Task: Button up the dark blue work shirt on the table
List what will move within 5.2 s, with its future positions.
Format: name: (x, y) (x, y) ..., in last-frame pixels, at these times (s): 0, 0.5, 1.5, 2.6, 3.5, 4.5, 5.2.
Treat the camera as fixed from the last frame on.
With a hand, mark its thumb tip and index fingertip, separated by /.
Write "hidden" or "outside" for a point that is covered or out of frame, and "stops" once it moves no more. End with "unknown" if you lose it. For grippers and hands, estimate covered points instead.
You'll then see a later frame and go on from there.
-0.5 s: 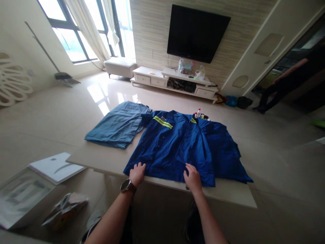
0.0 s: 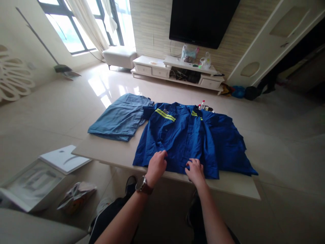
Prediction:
left hand: (162, 162)/(166, 158) (158, 172)/(162, 170) (164, 155)/(164, 156) (169, 173)/(172, 169) (177, 160)/(177, 163) (174, 162)/(175, 161) (174, 168)/(176, 163)
right hand: (186, 169)/(186, 168) (181, 171)/(179, 167) (203, 159)/(208, 158) (189, 163)/(191, 160) (181, 164)/(182, 161) stops

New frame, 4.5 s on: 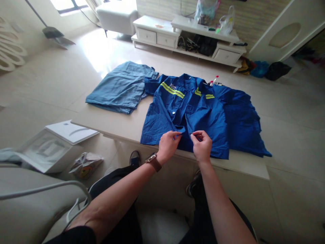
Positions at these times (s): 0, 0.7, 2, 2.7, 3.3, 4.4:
left hand: (181, 136)/(182, 134) (180, 141)/(183, 136) (182, 139)/(181, 132) (185, 140)/(178, 130) (183, 138)/(182, 131) (179, 133)/(176, 130)

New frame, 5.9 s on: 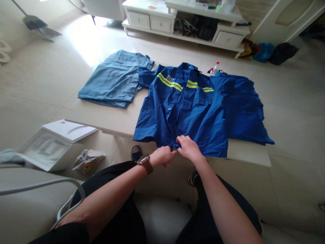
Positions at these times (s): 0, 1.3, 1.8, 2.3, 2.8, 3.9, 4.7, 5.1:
left hand: (178, 156)/(171, 161) (177, 141)/(174, 140) (178, 141)/(175, 140) (175, 143)/(174, 143) (176, 142)/(175, 142) (178, 139)/(177, 138) stops
right hand: (181, 147)/(176, 144) (178, 142)/(175, 142) (179, 139)/(176, 140) (178, 139)/(176, 139) (178, 139)/(176, 139) (180, 136)/(183, 138) (178, 135)/(181, 133) (180, 137)/(180, 132)

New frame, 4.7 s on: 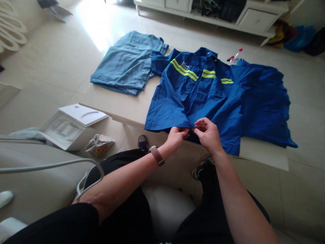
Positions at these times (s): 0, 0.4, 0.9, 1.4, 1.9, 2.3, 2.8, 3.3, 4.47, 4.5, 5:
dark blue work shirt with yellow stripes: (194, 97) (195, 97) (195, 97) (196, 102) (198, 102) (198, 102) (198, 104) (198, 105) (195, 105) stops
left hand: (191, 130)/(190, 131) (190, 131)/(190, 131) (186, 134)/(181, 135) (184, 146)/(184, 146) (195, 131)/(194, 136) (183, 127)/(181, 128) (187, 129)/(182, 128) (184, 129)/(182, 129) (188, 122)/(186, 123) stops
right hand: (192, 128)/(195, 125) (194, 130)/(194, 124) (187, 133)/(186, 130) (189, 135)/(188, 137) (200, 134)/(197, 127) (201, 135)/(200, 123) (200, 136)/(197, 127) (200, 133)/(196, 133) (196, 129)/(195, 122) (196, 129)/(195, 122) (195, 127)/(195, 125)

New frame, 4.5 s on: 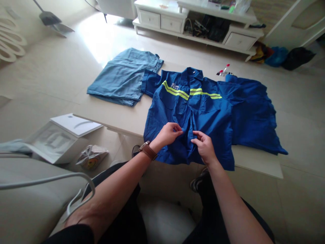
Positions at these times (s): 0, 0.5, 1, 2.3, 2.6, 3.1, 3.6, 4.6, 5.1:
dark blue work shirt with yellow stripes: (189, 117) (189, 117) (188, 117) (189, 117) (189, 117) (189, 117) (188, 118) (187, 121) (189, 123)
left hand: (183, 133)/(182, 134) (184, 133)/(183, 134) (184, 137)/(187, 137) (187, 136)/(188, 134) (187, 136)/(186, 133) (188, 139)/(188, 131) (183, 144)/(187, 141) (179, 136)/(176, 138) (182, 137)/(180, 138)
right hand: (191, 140)/(190, 133) (190, 137)/(190, 135) (188, 140)/(189, 135) (191, 136)/(190, 138) (192, 134)/(191, 137) (191, 134)/(192, 136) (192, 141)/(189, 137) (190, 143)/(187, 142) (193, 144)/(189, 138)

